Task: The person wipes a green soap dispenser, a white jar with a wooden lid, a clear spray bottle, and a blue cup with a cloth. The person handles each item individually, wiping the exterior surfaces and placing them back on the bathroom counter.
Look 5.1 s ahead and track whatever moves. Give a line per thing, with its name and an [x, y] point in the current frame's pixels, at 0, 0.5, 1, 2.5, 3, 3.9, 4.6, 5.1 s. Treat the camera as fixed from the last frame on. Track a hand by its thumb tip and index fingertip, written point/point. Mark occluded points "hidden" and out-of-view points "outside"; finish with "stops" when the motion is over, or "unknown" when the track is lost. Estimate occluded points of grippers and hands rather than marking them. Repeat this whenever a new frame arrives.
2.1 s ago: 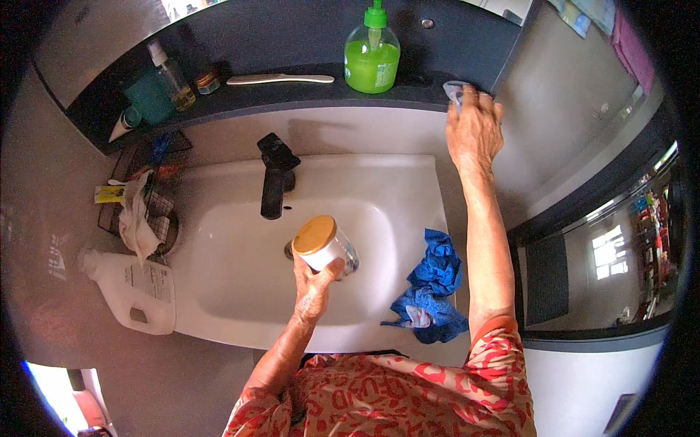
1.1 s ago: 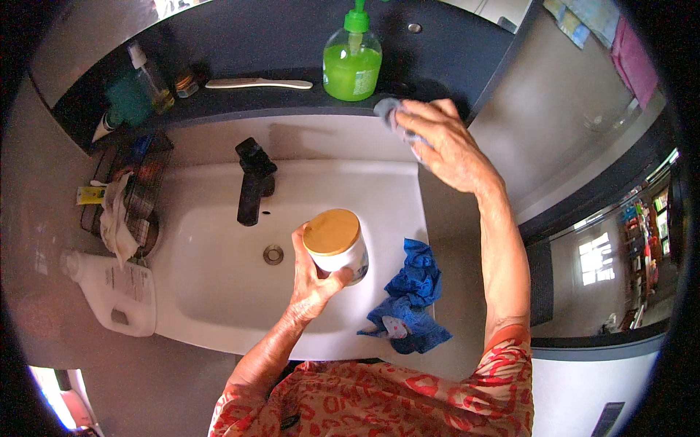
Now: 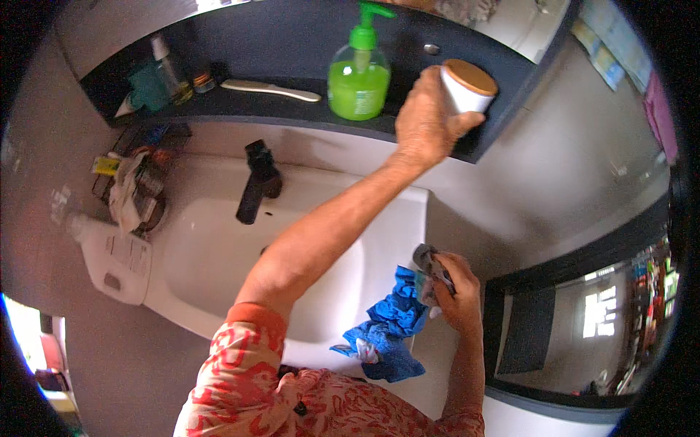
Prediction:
clear spray bottle: [172, 74] [172, 74] [172, 74] [157, 238] [180, 268] [167, 288] [161, 284] [149, 280]
gray cloth with teal trim: [428, 275] [425, 261] [315, 199] [171, 259] [179, 260] [168, 286] [187, 311] [185, 316]
left hand: [477, 122]/[438, 72] [409, 153]/[377, 102] [193, 98]/[164, 89] [150, 242]/[157, 224] [172, 271]/[179, 250] [170, 297]/[165, 274] [150, 287]/[157, 260] [143, 279]/[141, 248]
right hand: [438, 283]/[439, 255] [433, 255]/[437, 238] [323, 197]/[328, 173] [179, 269]/[167, 247] [176, 255]/[180, 241] [164, 287]/[166, 266] [184, 306]/[186, 289] [185, 318]/[182, 300]

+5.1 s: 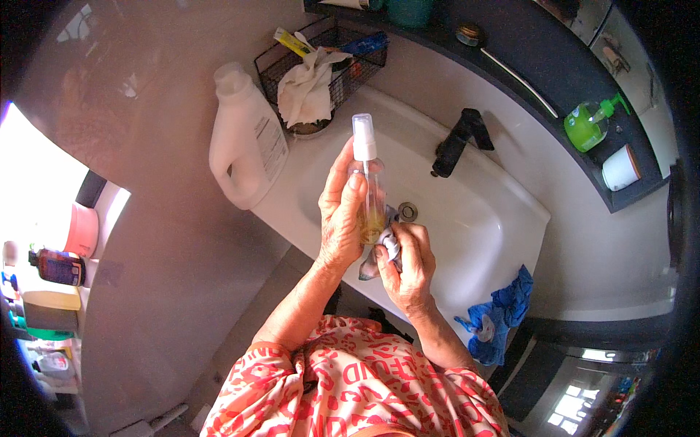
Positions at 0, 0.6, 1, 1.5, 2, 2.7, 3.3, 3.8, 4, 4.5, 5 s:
clear spray bottle: [369, 186] [387, 193] [374, 186] [383, 183] [386, 181] [390, 185] [388, 181] [415, 143] [429, 75] [449, 27] [455, 20]
gray cloth with teal trim: [385, 243] [404, 199] [388, 230] [394, 236] [398, 238] [415, 194] [394, 239] [402, 232] [413, 226] stops
left hand: [363, 181]/[354, 145] [382, 192]/[380, 158] [359, 174]/[368, 147] [389, 182]/[380, 157] [381, 181]/[385, 154] [385, 190]/[390, 167] [397, 192]/[381, 146] [424, 168]/[409, 129] [437, 106]/[420, 71] [458, 34]/[446, 10] [463, 28]/[444, 5]
right hand: [379, 244]/[394, 223] [402, 198]/[415, 174] [379, 233]/[397, 211] [388, 230]/[401, 209] [382, 244]/[402, 208] [404, 193]/[416, 172] [405, 212]/[398, 199] [418, 203]/[408, 197] [426, 205]/[419, 201] [425, 206]/[419, 205] [430, 209]/[425, 204]

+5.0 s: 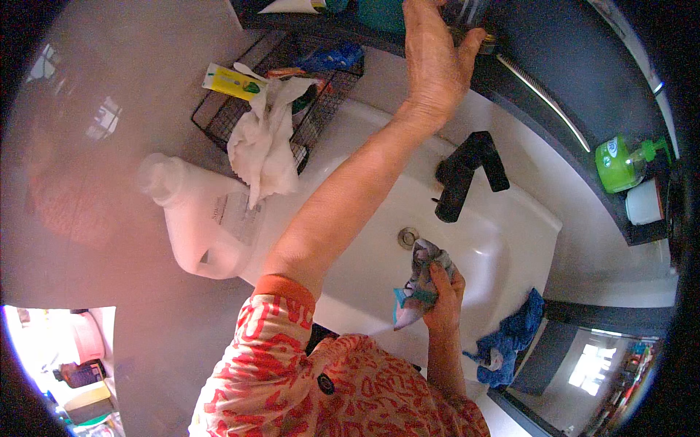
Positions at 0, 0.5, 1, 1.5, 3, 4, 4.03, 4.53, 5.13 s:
clear spray bottle: [462, 16] [462, 44] stops
teal plastic cup with handle: [381, 15] outside outside [404, 205] [335, 313] [339, 298] [338, 296] [348, 307] [350, 324]
gray cloth with teal trim: [421, 282] [420, 288] [419, 297] [451, 290] [360, 305] [359, 328] [358, 331] [403, 312] [379, 349]
left hand: [475, 30]/outside [427, 2]/outside [413, 0]/outside [421, 258]/[368, 236] [335, 338]/[316, 286] [344, 332]/[325, 278] [340, 330]/[322, 277] [317, 325]/[341, 279] [333, 358]/[340, 291]
right hand: [434, 265]/[428, 255] [434, 273]/[427, 264] [435, 281]/[429, 271] [474, 290]/[466, 267] [365, 308]/[360, 285] [357, 340]/[372, 315] [357, 343]/[371, 319] [398, 324]/[403, 307] [367, 368]/[381, 349]

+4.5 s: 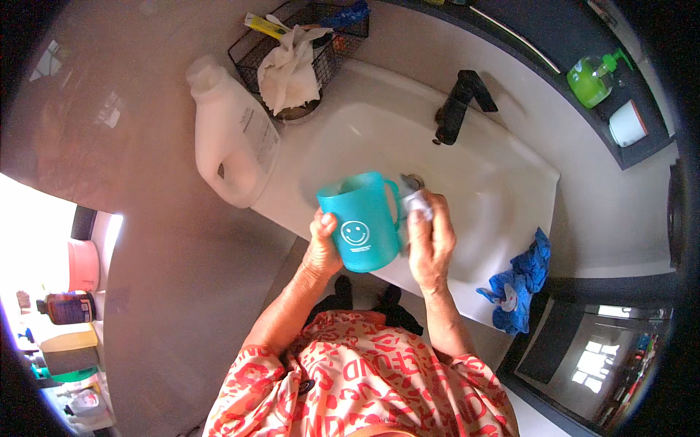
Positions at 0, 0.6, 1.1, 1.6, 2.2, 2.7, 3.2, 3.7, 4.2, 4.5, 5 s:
teal plastic cup with handle: [360, 222] [362, 232] [371, 238] [335, 275] [302, 319] [296, 312] [296, 318] [278, 298] [250, 323] [216, 316] [208, 302]
gray cloth with teal trim: [416, 201] [396, 233] [385, 269] [362, 250] [327, 292] [324, 283] [303, 297] [273, 278] [261, 281] [254, 282] [238, 326]
left hand: [331, 215]/[353, 192] [348, 244]/[354, 193] [378, 275]/[354, 196] [342, 308]/[328, 233] [284, 334]/[295, 280] [320, 322]/[264, 282] [287, 334]/[281, 276] [263, 316]/[272, 260] [248, 354]/[230, 267] [208, 343]/[202, 267] [195, 319]/[213, 282]
right hand: [411, 214]/[415, 197] [384, 262]/[398, 229] [381, 295]/[388, 264] [377, 257]/[368, 233] [330, 294]/[315, 272] [319, 263]/[311, 250] [324, 326]/[300, 303] [310, 311]/[281, 280] [275, 276]/[259, 269] [263, 294]/[247, 277] [250, 349]/[237, 325]

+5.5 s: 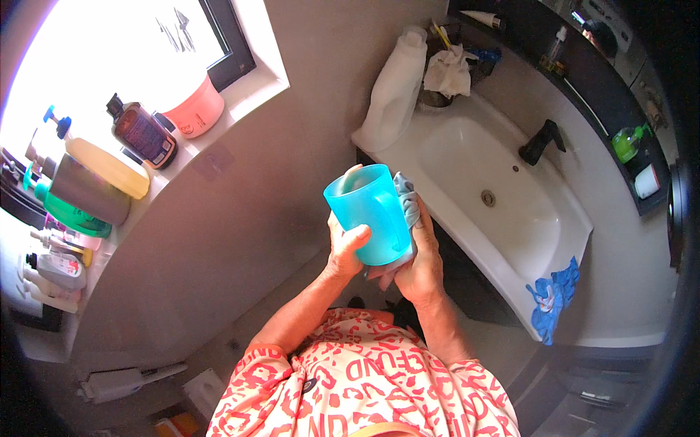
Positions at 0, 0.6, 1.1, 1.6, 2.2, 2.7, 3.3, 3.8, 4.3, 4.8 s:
teal plastic cup with handle: [370, 214] [372, 217] [378, 232] [325, 226] [329, 230] [346, 212] [319, 198] [346, 219] [362, 221] [377, 237]
gray cloth with teal trim: [406, 208] [408, 214] [384, 193] [346, 203] [370, 223] [378, 191] [376, 229] [381, 205] [389, 208] [404, 231]
left hand: [370, 230]/[354, 176] [387, 234]/[366, 213] [385, 268]/[365, 230] [346, 258]/[326, 234] [327, 258]/[316, 251] [348, 221]/[347, 219] [307, 199]/[307, 199] [343, 218]/[345, 216] [369, 235]/[369, 229] [390, 262]/[385, 253]
right hand: [421, 213]/[406, 191] [401, 245]/[407, 215] [398, 190]/[381, 186] [357, 225]/[348, 186] [357, 186]/[325, 198] [396, 176]/[370, 173] [381, 224]/[382, 209] [392, 223]/[389, 189] [394, 213]/[394, 196] [411, 242]/[405, 216]

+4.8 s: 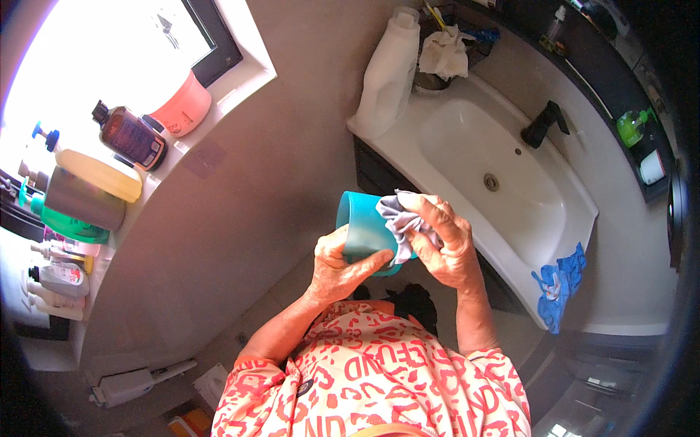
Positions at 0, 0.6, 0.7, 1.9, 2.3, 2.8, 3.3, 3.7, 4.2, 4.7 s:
teal plastic cup with handle: [374, 228] [369, 249] [368, 254] [400, 271] [371, 238] [379, 241] [366, 221] [370, 239] [402, 265] [384, 240]
gray cloth with teal trim: [402, 222] [392, 225] [369, 244] [395, 221] [397, 214] [402, 220] [402, 212] [383, 232] [393, 218] [391, 218]
left hand: [389, 254]/[384, 245] [386, 281]/[380, 264] [389, 283]/[382, 271] [392, 304]/[390, 287] [381, 276]/[378, 257] [382, 272]/[378, 259] [377, 251]/[374, 237] [385, 273]/[382, 257] [396, 298]/[394, 284] [364, 231]/[371, 249]
right hand: [410, 233]/[403, 207] [384, 266]/[375, 253] [384, 256]/[376, 244] [401, 222]/[385, 214] [385, 262]/[372, 239] [409, 234]/[403, 210] [393, 258]/[381, 241] [390, 251]/[383, 228] [396, 213]/[383, 209] [394, 241]/[390, 219]

